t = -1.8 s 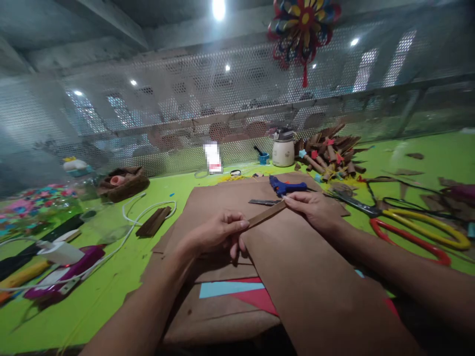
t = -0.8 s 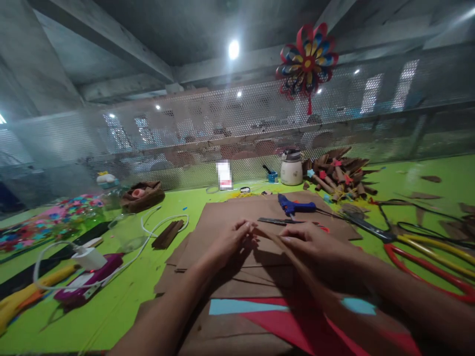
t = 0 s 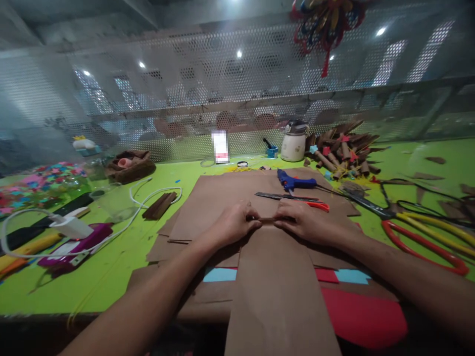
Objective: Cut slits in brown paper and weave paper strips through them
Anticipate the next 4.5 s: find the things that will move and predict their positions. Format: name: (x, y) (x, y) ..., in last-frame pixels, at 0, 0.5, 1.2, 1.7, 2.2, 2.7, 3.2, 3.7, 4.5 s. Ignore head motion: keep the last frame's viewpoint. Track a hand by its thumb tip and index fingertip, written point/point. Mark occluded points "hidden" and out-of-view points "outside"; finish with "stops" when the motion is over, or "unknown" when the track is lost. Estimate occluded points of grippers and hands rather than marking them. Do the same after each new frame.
long brown paper strip with pleated end: (278, 292) (279, 295) (271, 296) (270, 303) (272, 291) (273, 286) (267, 280) (279, 277) (306, 272)
left hand: (260, 223)/(261, 223) (253, 223)/(255, 227) (250, 222)/(246, 230) (245, 225)/(246, 232) (260, 213)/(254, 226) (268, 213)/(259, 228) (269, 214)/(261, 226) (270, 215)/(263, 227) (276, 224)/(271, 232)
right hand: (277, 221)/(275, 224) (288, 222)/(282, 228) (288, 224)/(288, 229) (288, 229)/(288, 234) (289, 225)/(288, 229) (289, 219)/(285, 222) (288, 213)/(280, 212) (282, 214)/(286, 221) (289, 212)/(289, 216)

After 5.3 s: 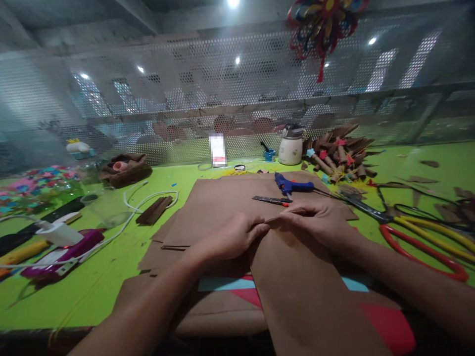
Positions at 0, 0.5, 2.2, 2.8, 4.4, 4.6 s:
long brown paper strip with pleated end: (303, 287) (327, 293) hidden (277, 296) (288, 303) (290, 301)
left hand: (270, 227)/(267, 239) (275, 236)/(270, 249) (262, 217)/(264, 222) (267, 230)/(267, 222) (254, 231)/(260, 236) (259, 228)/(260, 235)

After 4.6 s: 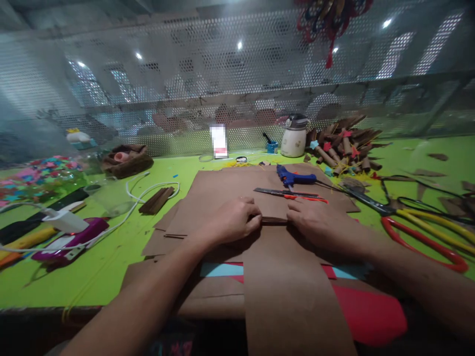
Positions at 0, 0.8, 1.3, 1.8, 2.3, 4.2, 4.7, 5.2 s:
long brown paper strip with pleated end: (288, 287) (273, 286) (267, 277) (273, 275) (285, 277) (266, 254) (272, 294) (283, 299)
left hand: (259, 218)/(260, 225) (264, 215)/(255, 228) (270, 217)/(263, 228) (270, 223)/(266, 226) (265, 226)/(261, 229) (261, 195)/(264, 210) (271, 214)/(267, 217) (259, 217)/(259, 220)
right hand: (294, 222)/(294, 228) (288, 219)/(290, 228) (279, 214)/(287, 232) (285, 221)/(288, 227) (281, 223)/(282, 231) (284, 204)/(280, 216) (274, 221)/(284, 225) (282, 218)/(284, 221)

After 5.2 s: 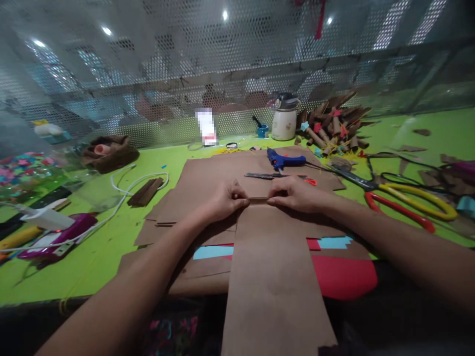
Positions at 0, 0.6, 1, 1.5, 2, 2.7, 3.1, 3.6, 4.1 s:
long brown paper strip with pleated end: (272, 272) (278, 267) (275, 266) (277, 268) (269, 267) (264, 266) (265, 269) (273, 264) (280, 263)
left hand: (248, 201)/(248, 204) (255, 202)/(255, 205) (243, 202)/(248, 205) (245, 208)/(251, 211) (254, 204)/(246, 215) (256, 208)/(250, 217) (261, 211)/(259, 219) (256, 210)/(255, 218) (260, 211)/(251, 220)
right hand: (269, 201)/(272, 203) (278, 201)/(280, 206) (291, 201)/(289, 206) (292, 203)/(291, 208) (272, 206)/(273, 213) (272, 203)/(270, 203) (267, 205)/(282, 218) (268, 204)/(273, 210) (270, 209)/(271, 218)

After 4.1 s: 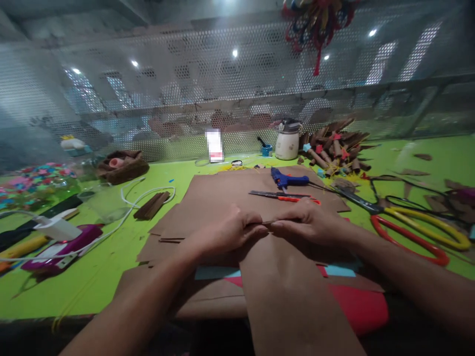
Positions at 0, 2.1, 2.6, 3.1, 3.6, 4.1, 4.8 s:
long brown paper strip with pleated end: (288, 289) (255, 254) (265, 269) (267, 267) (274, 291) (276, 292) (272, 292)
left hand: (266, 230)/(257, 239) (248, 197)/(249, 203) (266, 228)/(264, 232) (254, 223)/(253, 226) (247, 226)/(248, 227) (247, 227)/(243, 233) (260, 214)/(247, 229)
right hand: (276, 229)/(278, 238) (278, 211)/(273, 215) (264, 227)/(264, 229) (274, 224)/(273, 227) (282, 223)/(284, 228) (288, 228)/(286, 233) (281, 223)/(282, 226)

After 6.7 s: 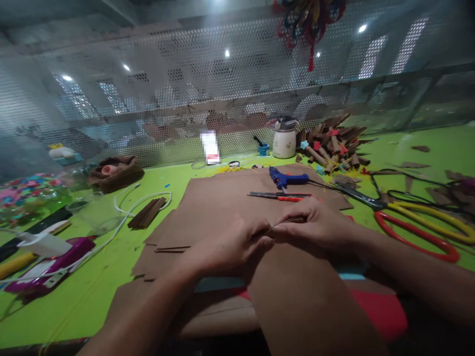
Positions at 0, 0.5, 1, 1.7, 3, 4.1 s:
long brown paper strip with pleated end: (301, 295) (304, 287) (295, 278) (288, 273) (261, 259) (269, 275)
left hand: (271, 241)/(264, 247) (266, 231)/(259, 244) (267, 233)/(257, 244) (251, 226)/(240, 238) (244, 195)/(249, 197) (256, 219)/(253, 222)
right hand: (276, 231)/(277, 237) (283, 221)/(283, 227) (278, 230)/(280, 238) (282, 213)/(288, 222) (281, 212)/(271, 218) (268, 219)/(271, 223)

